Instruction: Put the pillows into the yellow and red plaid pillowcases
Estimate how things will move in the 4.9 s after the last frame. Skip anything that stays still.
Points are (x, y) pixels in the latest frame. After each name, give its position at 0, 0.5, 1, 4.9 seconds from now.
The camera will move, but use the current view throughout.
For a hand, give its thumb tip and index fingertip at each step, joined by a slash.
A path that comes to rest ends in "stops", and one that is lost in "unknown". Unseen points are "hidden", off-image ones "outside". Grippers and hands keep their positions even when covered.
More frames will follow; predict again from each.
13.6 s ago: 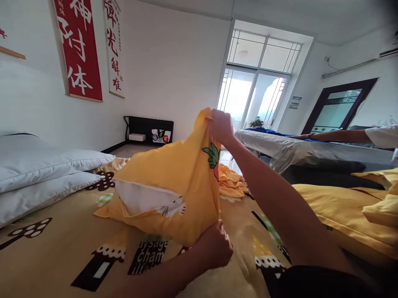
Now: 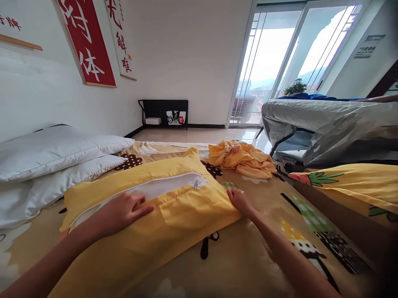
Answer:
white pillow in yellow carrot-print pillowcase: (149, 214) (158, 216) (164, 210) (166, 200)
left hand: (153, 206)/(139, 215) (140, 199)/(131, 207) (136, 186)/(128, 178) (120, 189)/(123, 190)
right hand: (229, 189)/(230, 197) (240, 198)/(242, 207) (206, 180)/(209, 179) (212, 177)/(203, 166)

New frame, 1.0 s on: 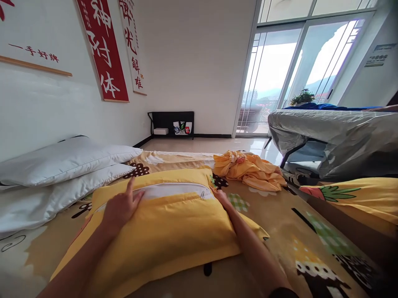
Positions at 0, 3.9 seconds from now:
white pillow in yellow carrot-print pillowcase: (168, 219) (169, 209)
left hand: (142, 193)/(135, 186) (128, 196)/(131, 197)
right hand: (210, 190)/(213, 190) (215, 188)/(207, 176)

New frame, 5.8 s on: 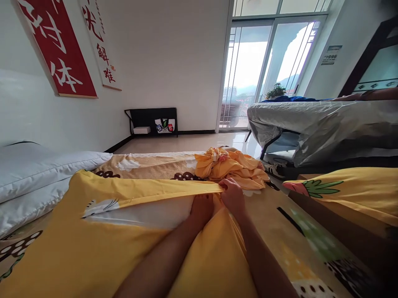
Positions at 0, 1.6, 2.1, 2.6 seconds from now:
left hand: (211, 201)/(211, 195) (222, 198)/(220, 189) (225, 198)/(224, 190) unknown

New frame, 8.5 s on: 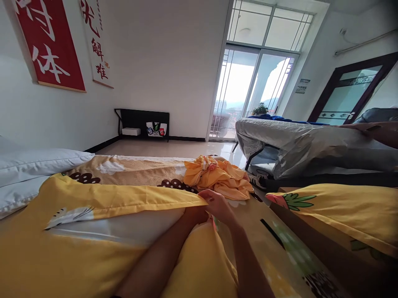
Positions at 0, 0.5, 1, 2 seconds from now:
white pillow in yellow carrot-print pillowcase: (118, 240) (118, 239) (127, 239) outside
right hand: (201, 205)/(198, 198) (204, 199)/(205, 204) (213, 189)/(210, 190) (217, 117)/(222, 129)

